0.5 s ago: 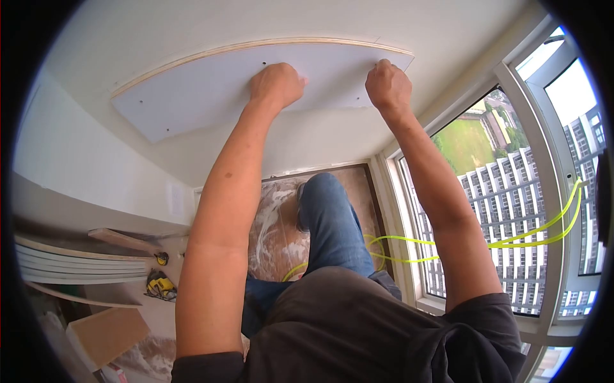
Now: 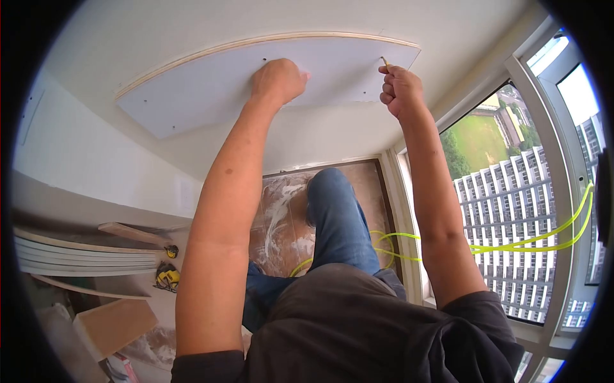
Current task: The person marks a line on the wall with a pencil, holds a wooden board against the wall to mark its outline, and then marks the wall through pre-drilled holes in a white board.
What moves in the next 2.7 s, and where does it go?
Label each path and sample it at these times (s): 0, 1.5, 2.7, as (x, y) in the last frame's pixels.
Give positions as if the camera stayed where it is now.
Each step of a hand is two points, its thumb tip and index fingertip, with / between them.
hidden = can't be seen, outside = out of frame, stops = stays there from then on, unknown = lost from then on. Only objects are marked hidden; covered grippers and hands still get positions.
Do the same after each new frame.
small brass screw: (385, 61) (358, 96) (365, 93)
right hand: (389, 68)/(382, 70) (365, 95)/(362, 99) (365, 95)/(365, 102)

